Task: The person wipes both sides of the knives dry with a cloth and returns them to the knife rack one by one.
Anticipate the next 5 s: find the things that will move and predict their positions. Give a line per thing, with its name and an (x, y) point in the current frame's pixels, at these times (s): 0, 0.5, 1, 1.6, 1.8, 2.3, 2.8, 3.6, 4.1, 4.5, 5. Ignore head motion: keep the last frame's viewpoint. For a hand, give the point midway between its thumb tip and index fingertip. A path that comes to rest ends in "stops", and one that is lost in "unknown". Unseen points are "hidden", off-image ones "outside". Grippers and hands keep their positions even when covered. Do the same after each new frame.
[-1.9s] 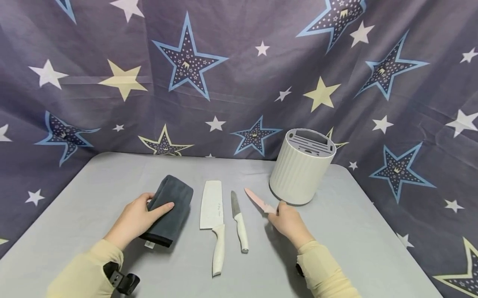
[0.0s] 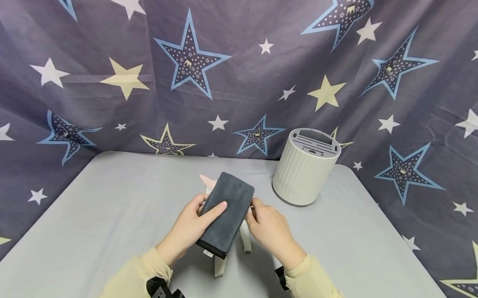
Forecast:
dark gray folded cloth: (224, 214) (222, 217) (218, 217) (210, 214) (205, 214) (199, 212) (199, 212) (209, 218) (212, 220) stops
small pink knife: (239, 200) (240, 206) (241, 212) (240, 215) stops
left hand: (218, 202) (215, 206) (209, 206) (201, 204) (197, 203) (191, 202) (191, 202) (200, 206) (204, 208) stops
right hand: (242, 210) (238, 211) (236, 214) (239, 218) stops

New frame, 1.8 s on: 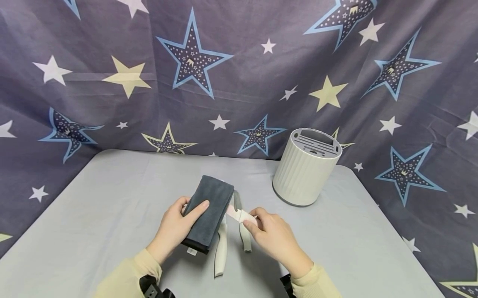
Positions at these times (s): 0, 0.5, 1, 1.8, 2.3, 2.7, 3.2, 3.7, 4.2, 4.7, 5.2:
dark gray folded cloth: (206, 214) (200, 211) (200, 212) (210, 217) (213, 219) (213, 220) (213, 218) (211, 216) (216, 221) stops
left hand: (198, 202) (192, 201) (192, 201) (201, 206) (205, 207) (205, 207) (205, 206) (203, 205) (208, 208) (212, 213) (209, 211)

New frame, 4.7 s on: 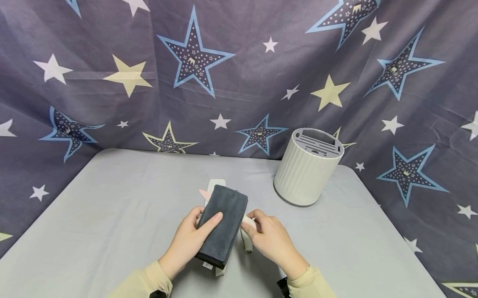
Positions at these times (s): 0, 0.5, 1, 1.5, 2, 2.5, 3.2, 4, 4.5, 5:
dark gray folded cloth: (220, 225) (218, 223) (209, 220) (205, 218) (211, 222) (219, 225) (222, 230) stops
small pink knife: (243, 219) (242, 218) (242, 219) (243, 220) (242, 219) (242, 219) (247, 216) (255, 203) (250, 205) (246, 210)
left hand: (213, 212) (210, 210) (200, 208) (197, 206) (203, 209) (211, 213) (216, 216) stops
right hand: (238, 220) (237, 221) (240, 223) (242, 224) (239, 223) (238, 221) (240, 218) (251, 209) (248, 211) (243, 215)

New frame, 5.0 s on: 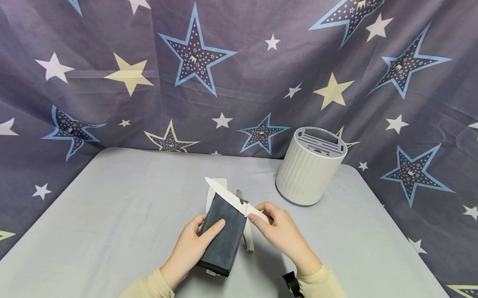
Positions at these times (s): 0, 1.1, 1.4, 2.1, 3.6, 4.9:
dark gray folded cloth: (223, 233) (218, 229) (215, 226) (208, 222) (216, 226) (219, 228)
left hand: (217, 219) (211, 215) (208, 213) (201, 209) (209, 213) (212, 215)
right hand: (244, 215) (243, 216) (244, 218) (247, 221) (239, 214) (234, 216)

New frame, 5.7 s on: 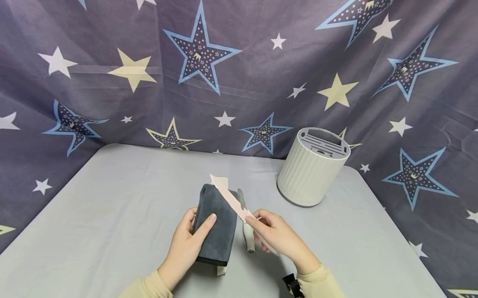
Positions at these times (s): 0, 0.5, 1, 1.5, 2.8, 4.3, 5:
dark gray folded cloth: (216, 224) (212, 223) (211, 222) (214, 223) (222, 228) (220, 221) (224, 219)
small pink knife: (245, 215) (248, 217) (254, 217) (249, 215) (245, 210) (248, 205) (245, 205)
left hand: (208, 211) (204, 209) (203, 208) (206, 209) (214, 214) (213, 210) (218, 210)
right hand: (240, 222) (246, 222) (252, 220) (246, 221) (239, 216) (244, 207) (242, 207)

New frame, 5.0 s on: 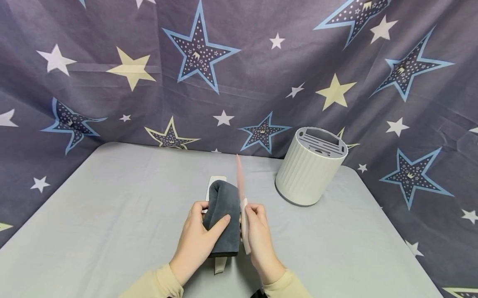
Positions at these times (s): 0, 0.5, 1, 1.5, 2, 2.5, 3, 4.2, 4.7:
dark gray folded cloth: (223, 218) (221, 218) (220, 218) (222, 219) (227, 222) (231, 228) (232, 230) (226, 216) (226, 217)
small pink knife: (243, 204) (236, 206) (234, 207) (236, 207) (240, 202) (243, 194) (246, 190) (239, 196) (240, 196)
left hand: (216, 209) (216, 208) (216, 208) (220, 210) (224, 215) (229, 218) (230, 221) (221, 206) (223, 210)
right hand: (240, 206) (232, 206) (229, 207) (230, 204) (235, 200) (240, 192) (242, 189) (234, 194) (236, 194)

